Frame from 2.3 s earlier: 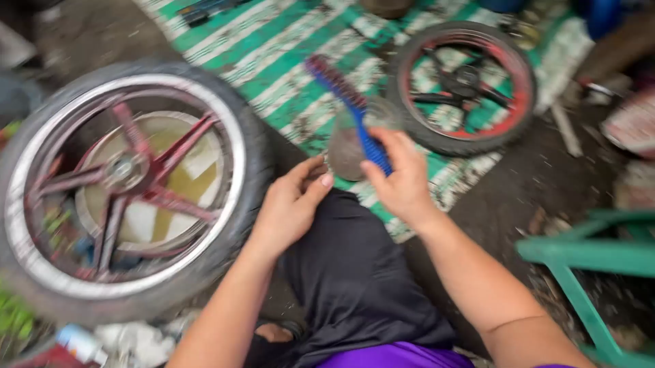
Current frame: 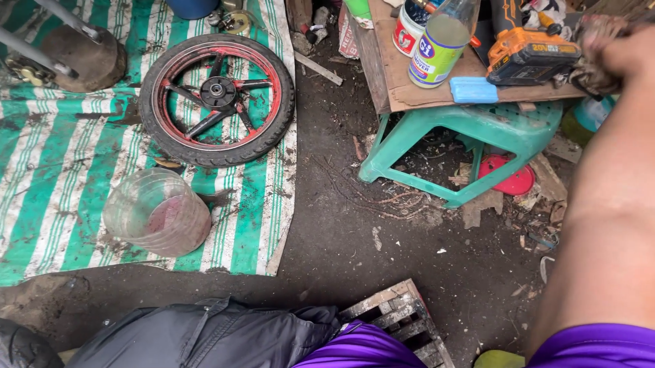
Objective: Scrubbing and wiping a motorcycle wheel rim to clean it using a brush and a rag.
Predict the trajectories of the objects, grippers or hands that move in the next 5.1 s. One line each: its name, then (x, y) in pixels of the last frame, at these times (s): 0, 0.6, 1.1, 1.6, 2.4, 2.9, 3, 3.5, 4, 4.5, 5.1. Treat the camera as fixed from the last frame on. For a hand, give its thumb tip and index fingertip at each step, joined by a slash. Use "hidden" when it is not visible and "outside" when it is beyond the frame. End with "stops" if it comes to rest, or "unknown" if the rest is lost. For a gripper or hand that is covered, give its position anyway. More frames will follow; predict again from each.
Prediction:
dirty beige rag: (597, 51) (401, 78) (97, 120) outside outside outside outside outside outside outside outside

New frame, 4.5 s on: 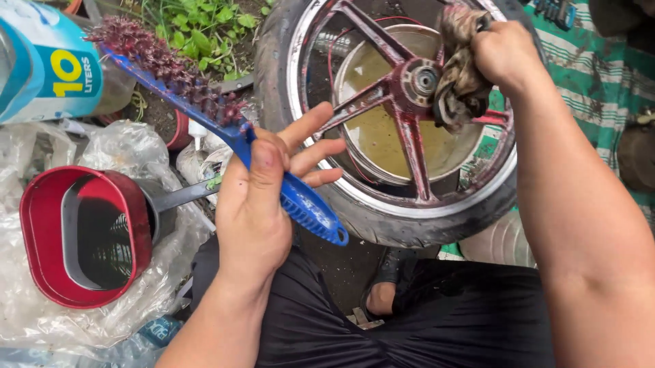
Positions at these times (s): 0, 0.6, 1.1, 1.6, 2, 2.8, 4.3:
blue scrub brush: (227, 131) (236, 108) (274, 99) (257, 99) (244, 109) (249, 98) (249, 103)
dirty beige rag: (461, 70) (435, 79) (413, 80) (412, 88) (516, 74) (428, 74) (485, 86)
left hand: (265, 146)/(289, 163) (267, 109)/(330, 106) (310, 104)/(344, 115) (288, 106)/(318, 114) (269, 116)/(305, 119) (270, 104)/(311, 95) (275, 107)/(291, 126)
right hand: (482, 45)/(487, 56) (443, 58)/(452, 71) (420, 71)/(407, 59) (422, 129)/(408, 130) (514, 70)/(507, 69) (429, 63)/(435, 57) (505, 87)/(503, 91)

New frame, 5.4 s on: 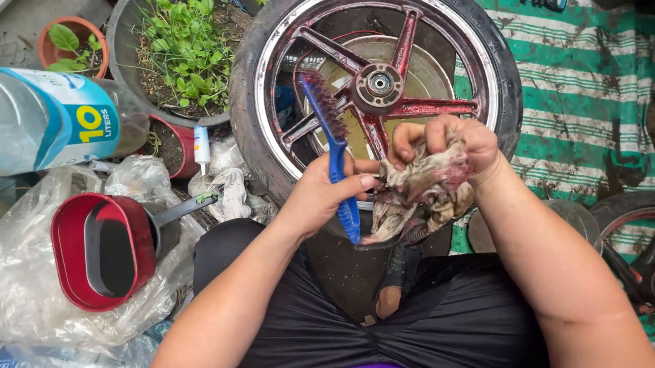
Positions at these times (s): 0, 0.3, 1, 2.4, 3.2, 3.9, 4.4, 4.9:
blue scrub brush: (336, 151) (328, 146) (299, 136) (179, 111) (211, 106) (327, 154) (299, 148) (314, 158)
dirty beige rag: (425, 189) (418, 190) (393, 166) (369, 101) (405, 127) (422, 174) (376, 185) (360, 185)
left hand: (372, 180)/(352, 175) (367, 184)/(344, 170) (351, 167)/(327, 165) (230, 124)/(217, 133) (266, 122)/(249, 129) (358, 159)/(345, 171) (342, 179)/(315, 167) (361, 201)/(334, 173)
right hand: (457, 144)/(444, 159) (445, 149)/(429, 163) (390, 152)/(402, 126) (359, 94)/(358, 89) (396, 78)/(408, 105) (480, 106)/(425, 118) (389, 165)/(382, 118) (357, 207)/(365, 141)

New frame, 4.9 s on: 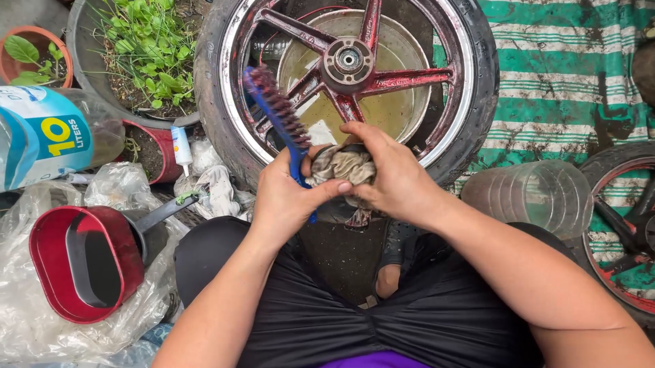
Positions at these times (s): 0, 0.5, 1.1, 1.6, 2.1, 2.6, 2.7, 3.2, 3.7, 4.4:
blue scrub brush: (292, 148) (288, 160) (208, 157) outside outside (260, 28) (244, 22) (241, 38) (252, 41) (252, 37)
dirty beige rag: (343, 172) (334, 192) (297, 171) (395, 31) (345, 53) (318, 64) (296, 57) (295, 69) (306, 51) (309, 46)
left hand: (345, 188)/(315, 162) (339, 199)/(298, 185) (282, 172)/(239, 178) (369, 15)/outside (328, 42)/(305, 29) (299, 66)/(272, 54) (288, 64)/(263, 44) (270, 76)/(256, 62) (277, 81)/(264, 74) (316, 74)/(296, 48)
right hand: (342, 195)/(343, 125) (355, 203)/(340, 166) (371, 190)/(367, 180) (439, 45)/(441, 20) (375, 86)/(380, 58) (344, 108)/(354, 93) (318, 119)/(308, 111) (312, 88)/(308, 67) (314, 72)/(317, 41) (316, 68)/(324, 31)

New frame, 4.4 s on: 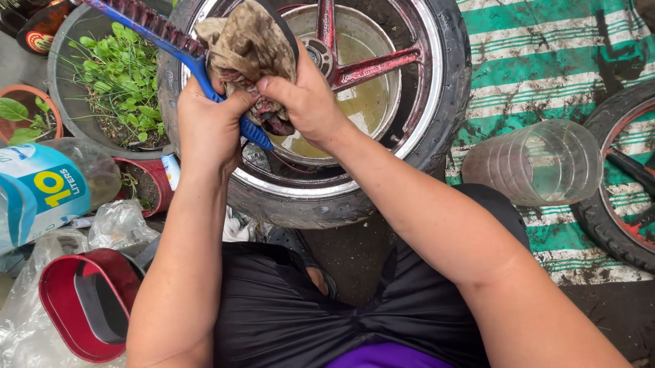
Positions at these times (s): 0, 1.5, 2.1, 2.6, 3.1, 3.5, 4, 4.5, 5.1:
blue scrub brush: (191, 63) (231, 71) (244, 91) (253, 97) (286, 87) (292, 83) (322, 99) (305, 82) (340, 162)
dirty beige rag: (251, 59) (290, 92) (298, 123) (299, 139) (330, 110) (352, 101) (326, 134) (306, 127) (91, 132)
left hand: (265, 86)/(240, 64) (294, 107)/(275, 69) (296, 145)/(275, 111) (276, 157)/(293, 103) (333, 114)/(309, 103) (298, 83)/(320, 98) (321, 94)/(346, 96) (314, 96)/(334, 88) (98, 129)/(67, 129)
right hand: (259, 82)/(263, 41) (314, 174)/(330, 172) (375, 79)/(365, 76) (366, 87)/(360, 63) (320, 142)/(320, 101) (353, 106)/(360, 71) (325, 139)/(322, 102) (335, 135)/(337, 133) (372, 162)/(355, 149)

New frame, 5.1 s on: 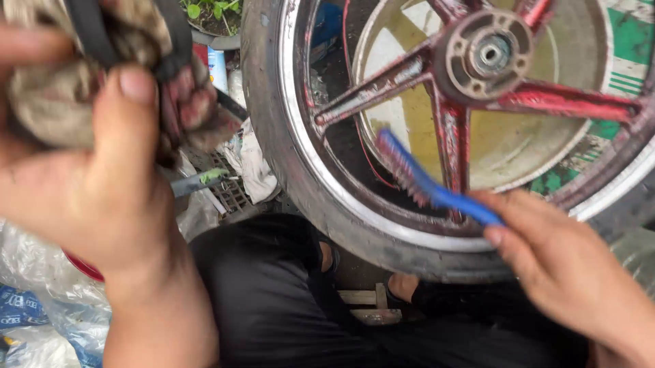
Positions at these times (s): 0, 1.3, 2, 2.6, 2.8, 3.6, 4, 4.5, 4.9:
blue scrub brush: (445, 197) (456, 204) (425, 185) (369, 154) (464, 211) (408, 182) (370, 161) (379, 178) (366, 166)
dirty beige rag: (113, 72) (254, 160) (251, 155) (255, 152) (254, 155) (252, 153) (253, 150) (255, 158) (251, 155)
left hand: (126, 66)/(61, 55) (292, 170)/(279, 179) (291, 170)/(279, 179) (292, 164)/(281, 176) (292, 167)/(277, 180) stops
right hand: (495, 234)/(473, 190) (475, 215)/(444, 192) (447, 203)/(421, 177) (397, 185)/(373, 150) (493, 237)/(456, 200) (436, 209)/(402, 172) (402, 190)/(375, 152) (412, 205)/(382, 166) (405, 199)/(375, 158)

